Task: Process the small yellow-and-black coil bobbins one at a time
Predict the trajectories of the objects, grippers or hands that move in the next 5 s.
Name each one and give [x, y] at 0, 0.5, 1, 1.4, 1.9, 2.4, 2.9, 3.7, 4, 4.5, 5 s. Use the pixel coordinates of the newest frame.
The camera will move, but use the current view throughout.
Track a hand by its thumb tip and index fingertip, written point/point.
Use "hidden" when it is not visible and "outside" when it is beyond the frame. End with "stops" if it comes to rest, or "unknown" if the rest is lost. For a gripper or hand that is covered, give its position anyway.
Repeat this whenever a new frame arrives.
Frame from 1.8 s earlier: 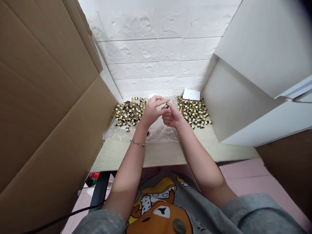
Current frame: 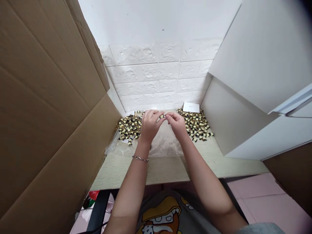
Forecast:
left hand: [166, 118]/[164, 113] [167, 118]/[165, 112] [167, 118]/[166, 115] [165, 117]/[165, 113] [165, 117]/[165, 115] [166, 115]/[165, 113] [165, 114]/[166, 115] [164, 116]/[165, 117] [165, 117]/[164, 119] [166, 119]/[163, 123] [165, 119]/[165, 122]

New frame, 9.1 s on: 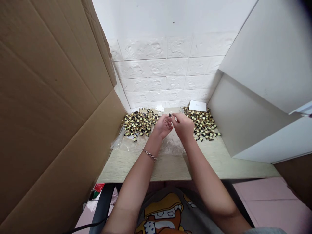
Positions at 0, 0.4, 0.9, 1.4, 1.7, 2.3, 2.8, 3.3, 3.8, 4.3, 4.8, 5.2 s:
yellow-and-black coil bobbin: [170, 116] [170, 116] [170, 112] [174, 108] [176, 111] [176, 111] [176, 112] [171, 109] [163, 107] [166, 108] [169, 109] [171, 110]
left hand: [169, 116]/[169, 119] [170, 115]/[169, 119] [171, 112]/[170, 116] [175, 111]/[174, 108] [177, 113]/[177, 108] [177, 113]/[177, 105] [179, 115]/[178, 110] [174, 112]/[171, 103] [164, 109]/[165, 105] [169, 110]/[168, 107] [171, 112]/[172, 107] [173, 113]/[173, 108]
right hand: [173, 116]/[172, 116] [173, 117]/[171, 117] [174, 114]/[172, 115] [178, 117]/[178, 113] [179, 119]/[181, 114] [182, 116]/[179, 115] [182, 115]/[180, 115] [178, 113]/[175, 113] [168, 111]/[165, 111] [171, 112]/[168, 113] [175, 108]/[173, 105] [175, 109]/[174, 109]

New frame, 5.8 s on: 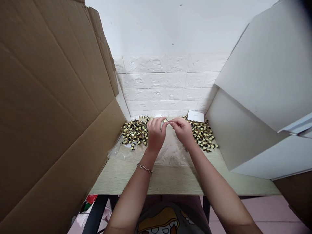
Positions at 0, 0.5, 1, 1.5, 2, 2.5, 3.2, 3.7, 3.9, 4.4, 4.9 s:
yellow-and-black coil bobbin: [165, 121] [165, 121] [166, 121] [166, 121] [166, 122] [166, 122] [167, 122] [169, 123] stops
left hand: [167, 122]/[166, 120] [168, 124]/[166, 119] [168, 124]/[167, 119] [167, 124]/[167, 119] [168, 125]/[165, 119] [167, 125]/[165, 120] [168, 124]/[167, 121] [172, 126]/[171, 122] [172, 127]/[172, 123] [171, 125]/[174, 128] [167, 123]/[170, 128]

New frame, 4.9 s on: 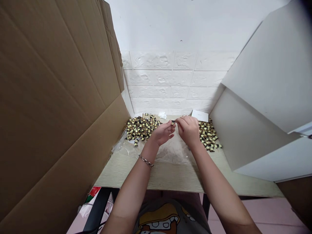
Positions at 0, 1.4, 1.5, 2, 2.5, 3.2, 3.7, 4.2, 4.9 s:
yellow-and-black coil bobbin: [174, 122] [171, 119] [171, 119] [171, 119] [175, 123] [174, 121] [174, 122] [175, 111] [176, 97]
left hand: [172, 120]/[175, 125] [172, 122]/[172, 117] [173, 122]/[172, 117] [172, 122]/[171, 117] [177, 125]/[177, 122] [172, 119]/[176, 120] [174, 120]/[176, 122] [173, 108]/[179, 114] [175, 95]/[183, 98]
right hand: [178, 122]/[176, 122] [177, 121]/[175, 123] [177, 121]/[175, 123] [176, 122]/[174, 124] [180, 120]/[178, 122] [177, 122]/[177, 124] [175, 124]/[175, 126] [179, 112]/[176, 114] [184, 98]/[179, 100]

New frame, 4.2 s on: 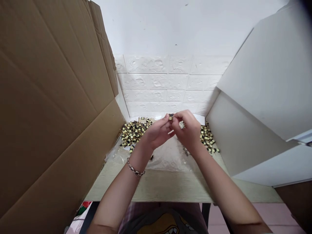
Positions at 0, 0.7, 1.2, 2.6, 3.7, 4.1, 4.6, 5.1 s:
yellow-and-black coil bobbin: [171, 118] [172, 105] [172, 105] [173, 107] [172, 106] [172, 106] [173, 107] [177, 109]
left hand: [169, 114]/[175, 121] [170, 102]/[179, 105] [170, 103]/[177, 106] [169, 103]/[175, 108] [170, 103]/[176, 104] [167, 103]/[176, 105] [169, 104]/[174, 108] [174, 108]/[181, 109]
right hand: [175, 119]/[172, 121] [180, 106]/[175, 108] [178, 106]/[173, 103] [180, 108]/[173, 106] [177, 106]/[172, 107] [177, 108]/[171, 109] [182, 101]/[178, 99] [182, 101]/[179, 102]

